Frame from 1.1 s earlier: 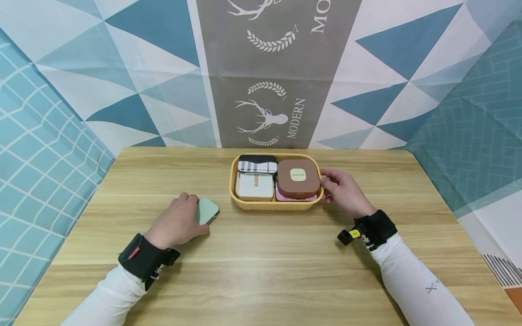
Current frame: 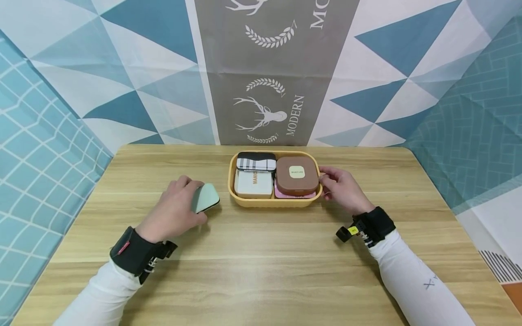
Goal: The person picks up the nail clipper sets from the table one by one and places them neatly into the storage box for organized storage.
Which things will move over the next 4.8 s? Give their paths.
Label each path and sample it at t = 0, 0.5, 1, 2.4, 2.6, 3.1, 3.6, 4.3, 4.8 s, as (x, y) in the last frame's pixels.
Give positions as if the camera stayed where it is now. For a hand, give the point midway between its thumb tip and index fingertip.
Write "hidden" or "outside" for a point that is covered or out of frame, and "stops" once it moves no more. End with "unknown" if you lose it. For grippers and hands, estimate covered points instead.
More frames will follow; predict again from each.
mint green nail clipper case: (205, 198) (204, 195) (207, 191) (225, 182) (230, 181) (239, 181) (248, 182) (256, 182) (259, 182)
left hand: (197, 201) (197, 197) (199, 192) (217, 185) (221, 184) (232, 184) (243, 187) (250, 188) (253, 188)

